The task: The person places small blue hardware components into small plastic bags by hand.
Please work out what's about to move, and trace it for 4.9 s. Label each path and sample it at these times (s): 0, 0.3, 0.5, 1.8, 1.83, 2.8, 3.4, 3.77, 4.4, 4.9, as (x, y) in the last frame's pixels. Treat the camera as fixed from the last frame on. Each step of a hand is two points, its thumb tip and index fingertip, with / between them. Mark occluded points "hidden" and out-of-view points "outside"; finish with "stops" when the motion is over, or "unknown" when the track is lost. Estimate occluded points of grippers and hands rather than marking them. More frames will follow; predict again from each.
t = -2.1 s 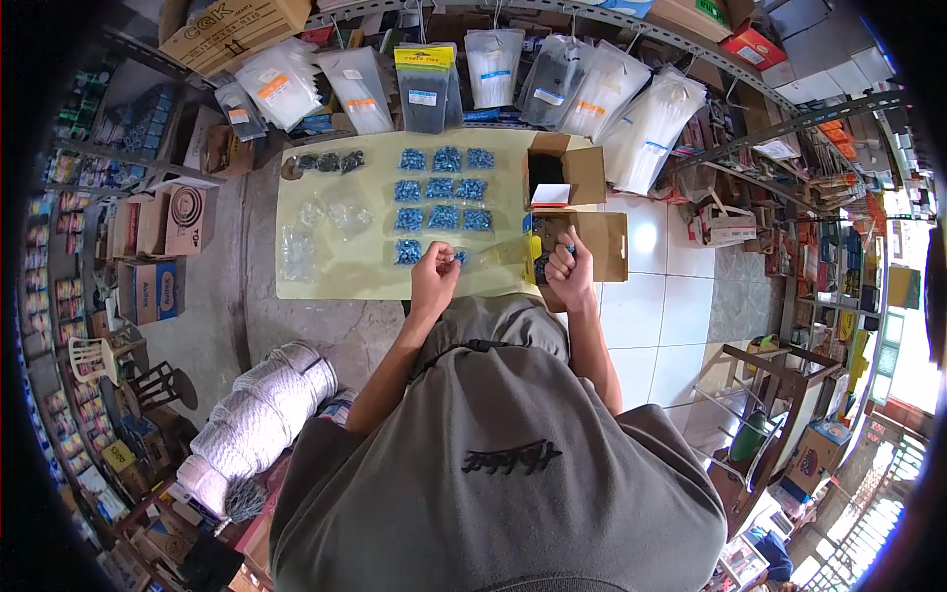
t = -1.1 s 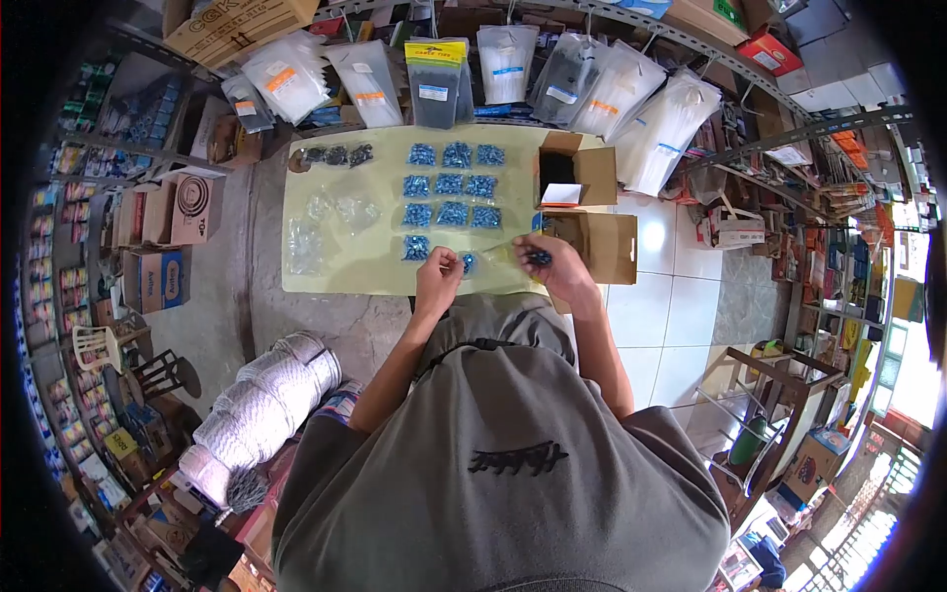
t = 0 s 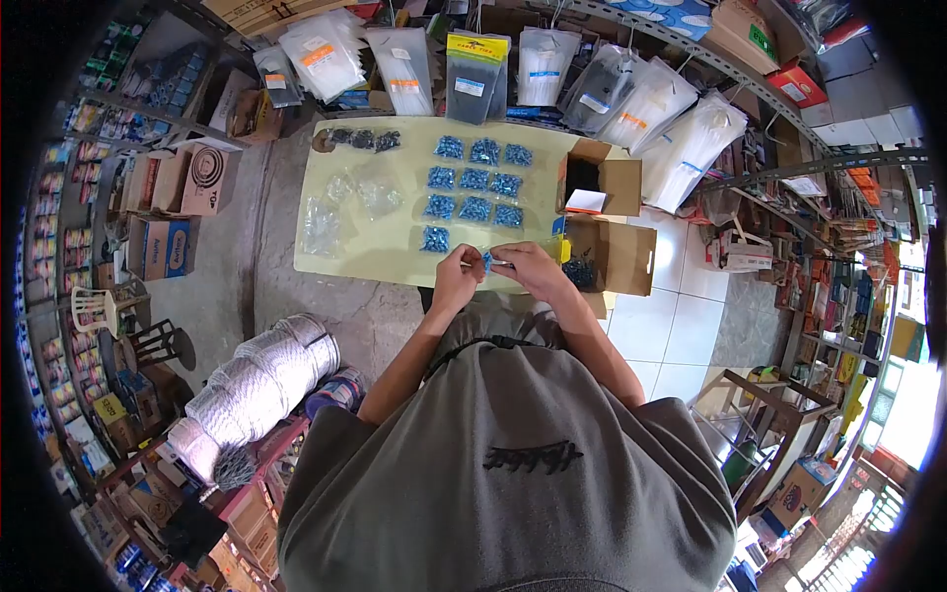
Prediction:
right hand: (498, 249)/(490, 254) (498, 250)/(489, 252) (500, 251)/(492, 253) (499, 272)/(490, 267) (499, 271)/(490, 267) (500, 261)/(502, 262) (501, 247)/(494, 252) stops

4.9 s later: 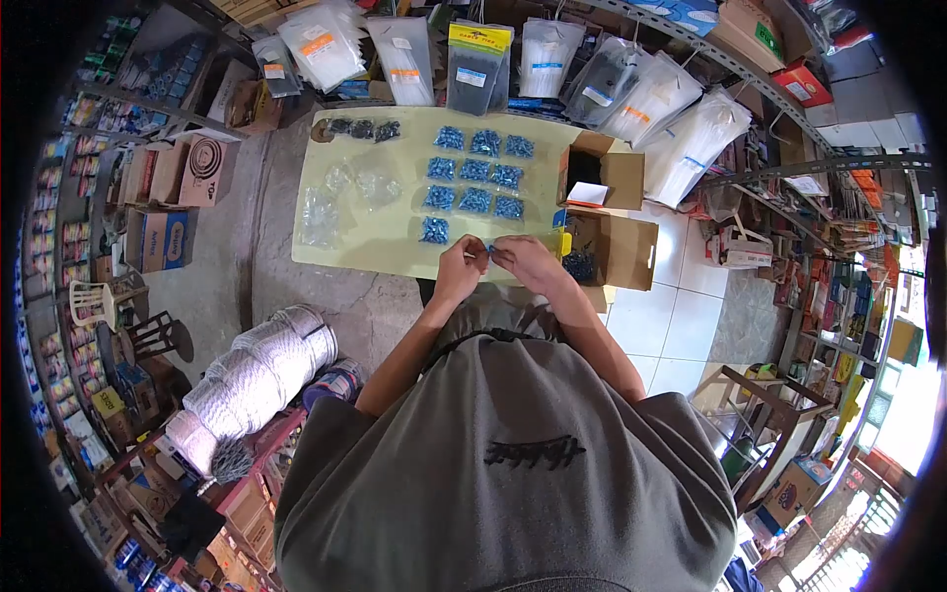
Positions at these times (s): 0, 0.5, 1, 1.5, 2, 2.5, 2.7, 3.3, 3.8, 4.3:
handful of small blue components: hidden hidden hidden hidden (596, 244) (589, 244) (556, 241) (511, 253) stops
right hand: (498, 244)/(495, 250) (587, 247)/(580, 236) (566, 254)/(567, 247) (566, 248)/(566, 245) (601, 236)/(598, 237) (597, 227)/(582, 223) (558, 226)/(541, 224) (501, 237)/(496, 243) stops

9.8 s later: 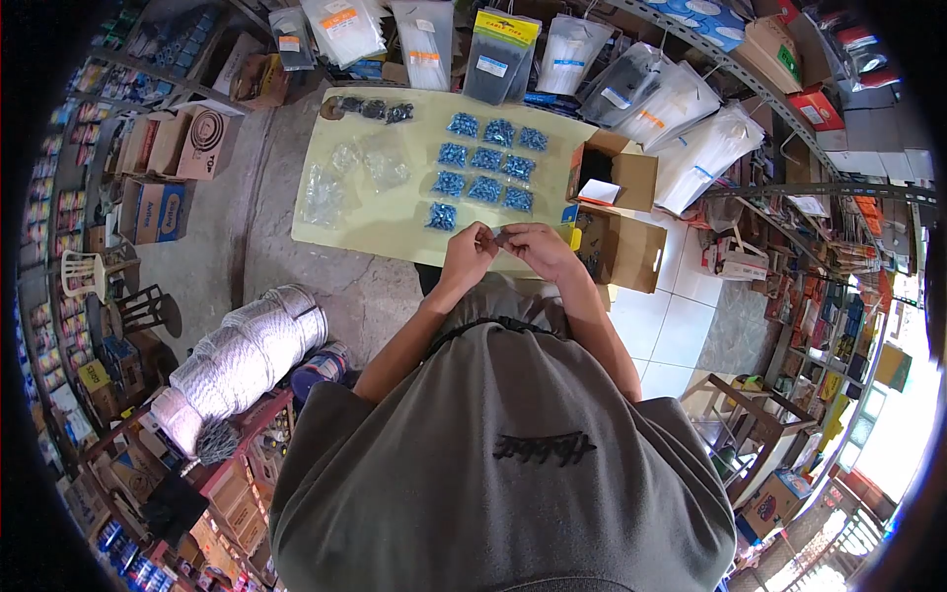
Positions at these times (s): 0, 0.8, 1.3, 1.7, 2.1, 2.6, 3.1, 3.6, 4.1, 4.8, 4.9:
right hand: (511, 237)/(503, 231) (513, 235)/(503, 231) (514, 239)/(505, 233) (514, 238)/(503, 235) (515, 234)/(504, 231) (513, 226)/(504, 230) (519, 222)/(507, 227) (528, 219)/(510, 222) (580, 263)/(581, 246) (580, 243)/(578, 245) (580, 244)/(579, 240)

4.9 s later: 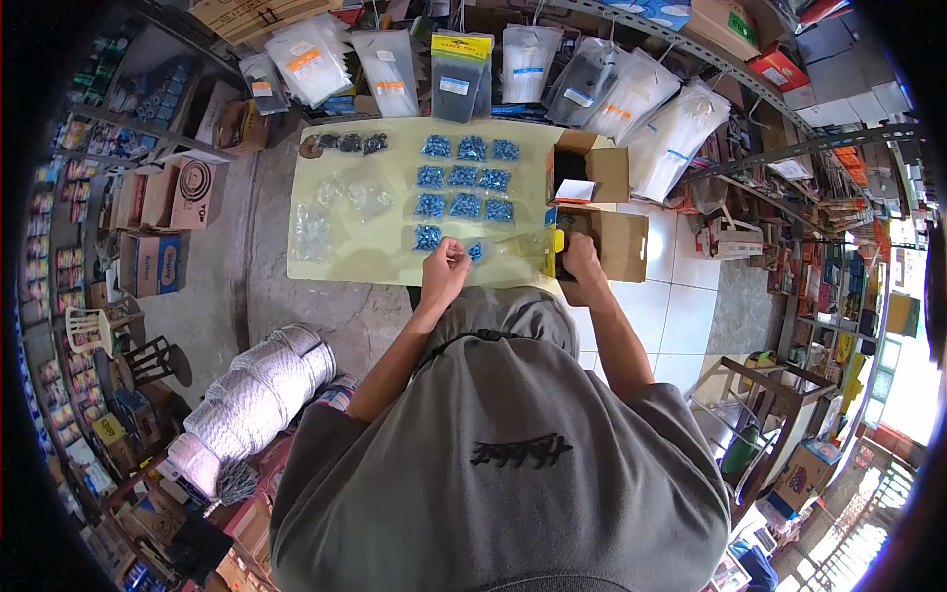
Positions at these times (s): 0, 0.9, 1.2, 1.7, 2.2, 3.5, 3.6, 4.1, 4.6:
handful of small blue components: hidden (539, 231) (490, 235) (485, 239) hidden hidden hidden hidden hidden
left hand: (466, 256)/(461, 252) (467, 255)/(464, 252) (463, 252)/(462, 253) (463, 252)/(461, 251) (462, 253)/(462, 252) (455, 264)/(453, 265) (456, 265)/(452, 265) (452, 256)/(448, 253) (449, 248)/(446, 247)
right hand: (565, 246)/(564, 242) (549, 227)/(542, 224) (493, 233)/(489, 226) (481, 248)/(481, 239) (481, 249)/(481, 241) (460, 222)/(455, 219) (457, 221)/(454, 219) (460, 239)/(455, 228) (470, 250)/(462, 239)

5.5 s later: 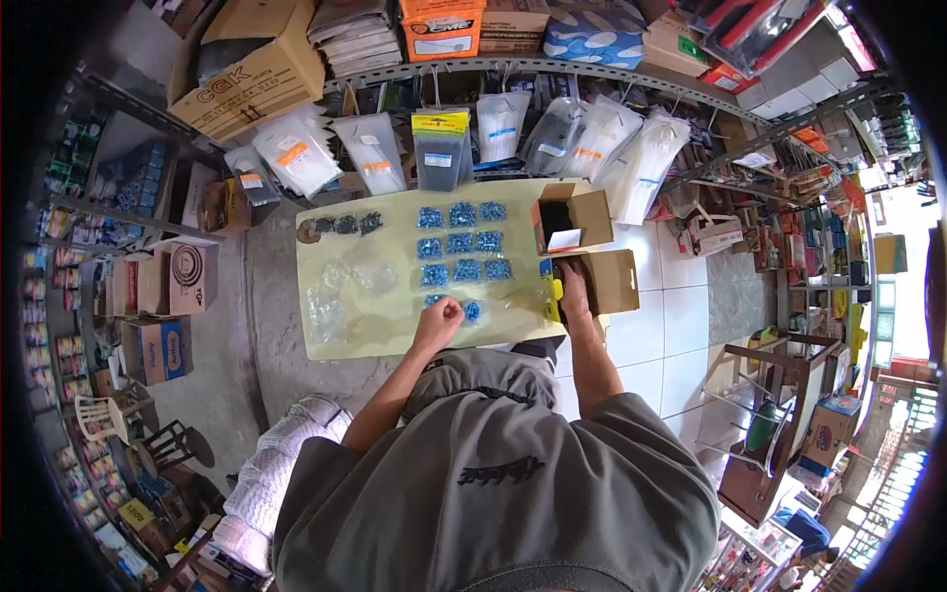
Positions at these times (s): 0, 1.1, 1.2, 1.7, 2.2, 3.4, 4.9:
handful of small blue components: hidden (567, 282) (574, 286) (586, 287) (510, 301) (488, 309) hidden
right hand: (558, 279)/(559, 257) (565, 283)/(567, 275) (568, 287)/(572, 281) (580, 290)/(584, 286) (507, 309)/(508, 298) (481, 315)/(485, 305) (482, 313)/(481, 302)

